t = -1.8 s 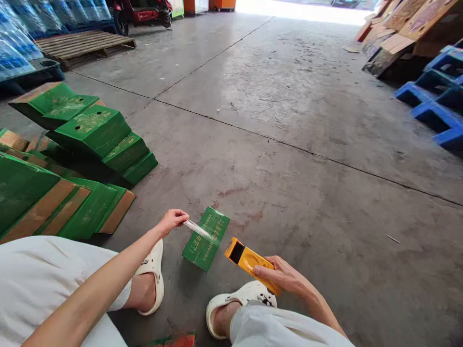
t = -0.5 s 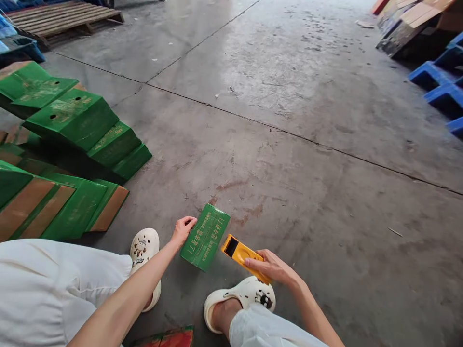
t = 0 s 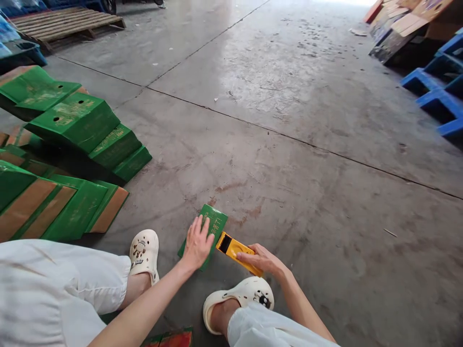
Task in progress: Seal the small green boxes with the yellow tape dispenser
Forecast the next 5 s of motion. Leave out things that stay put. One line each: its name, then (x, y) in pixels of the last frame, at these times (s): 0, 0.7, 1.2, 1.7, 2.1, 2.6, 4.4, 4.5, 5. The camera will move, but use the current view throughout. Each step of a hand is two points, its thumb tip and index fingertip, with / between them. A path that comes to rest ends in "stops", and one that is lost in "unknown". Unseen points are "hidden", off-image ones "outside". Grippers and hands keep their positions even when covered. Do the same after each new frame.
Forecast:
yellow tape dispenser: (239, 253) (240, 254) (226, 247) (230, 254) (233, 259) (219, 240) (208, 239) (211, 242) (244, 279)
small green box: (204, 234) (204, 238) (193, 229) (189, 226) (187, 225) (183, 223) (199, 229) (202, 229) (202, 232)
left hand: (206, 231)/(205, 217) (208, 223)/(195, 206) (197, 248)/(193, 219) (191, 236)/(179, 209) (183, 234)/(173, 205) (177, 228)/(174, 202) (198, 253)/(181, 220) (201, 254)/(185, 223) (200, 254)/(186, 221)
right hand: (235, 254)/(248, 261) (235, 255)/(249, 261) (220, 250)/(234, 254) unknown

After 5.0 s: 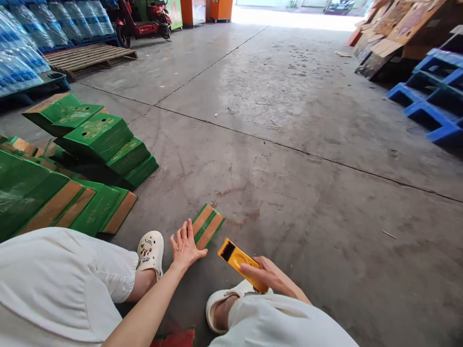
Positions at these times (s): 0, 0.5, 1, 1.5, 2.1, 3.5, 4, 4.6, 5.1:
yellow tape dispenser: (242, 264) (253, 266) (258, 270) (250, 266) (232, 249) (216, 236) (223, 238) (231, 240) (243, 242)
small green box: (204, 229) (206, 229) (207, 230) (206, 229) (205, 227) (192, 219) stops
left hand: (203, 249)/(190, 218) (203, 249)/(195, 220) (203, 251)/(196, 221) (202, 249)/(196, 220) (204, 249)/(198, 219) (191, 243)/(192, 212) (190, 245)/(196, 214) (198, 243)/(213, 224) (203, 247)/(216, 235)
right hand: (237, 262)/(249, 273) (252, 266)/(263, 280) (262, 274)/(269, 290) (246, 266)/(260, 275) (225, 245)/(237, 253) (210, 233)/(221, 243) unknown

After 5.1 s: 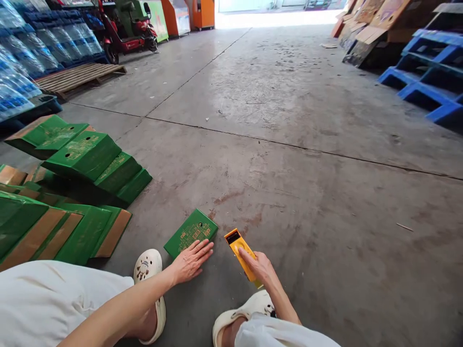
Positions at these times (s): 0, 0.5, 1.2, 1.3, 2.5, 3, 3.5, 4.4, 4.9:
yellow tape dispenser: (243, 256) (243, 256) (240, 257) (239, 257) (240, 260) (238, 259) (236, 247) (207, 210) (204, 211)
small green box: (190, 236) (190, 237) (193, 239) (193, 239) (190, 239) (189, 238) (184, 231) (24, 103) (81, 145)
left hand: (201, 265)/(214, 250) (200, 255)/(200, 231) (191, 219)/(189, 224) (188, 220)/(189, 225) (187, 266)/(190, 240) (182, 268)/(190, 241) (181, 236)/(178, 219) (51, 111)/(35, 110) (91, 151)/(91, 146)
right hand: (239, 247)/(245, 263) (239, 249)/(246, 265) (235, 250)/(243, 266) (235, 251)/(243, 266) (237, 255)/(244, 270) (234, 252)/(243, 265) (234, 243)/(242, 255) (205, 210)/(218, 222) (203, 212)/(215, 223)

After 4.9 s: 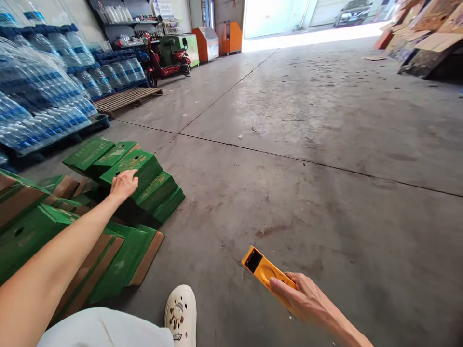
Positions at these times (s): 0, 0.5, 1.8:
yellow tape dispenser: (269, 275) (281, 286) (301, 315)
left hand: (139, 177)/(138, 171) (156, 197)/(159, 186) (288, 341)/(275, 316)
right hand: (271, 279)/(287, 298) (282, 293)/(298, 314) (291, 331)/(297, 333)

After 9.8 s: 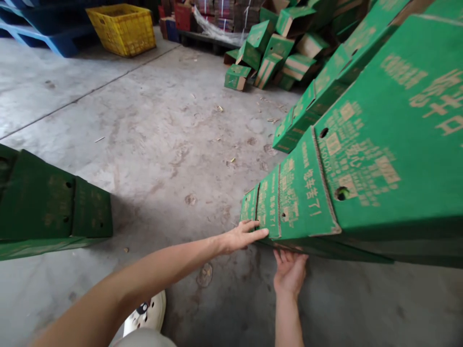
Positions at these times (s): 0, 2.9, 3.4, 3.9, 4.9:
right hand: (306, 252)/(289, 241) (73, 341)/(89, 300) unknown

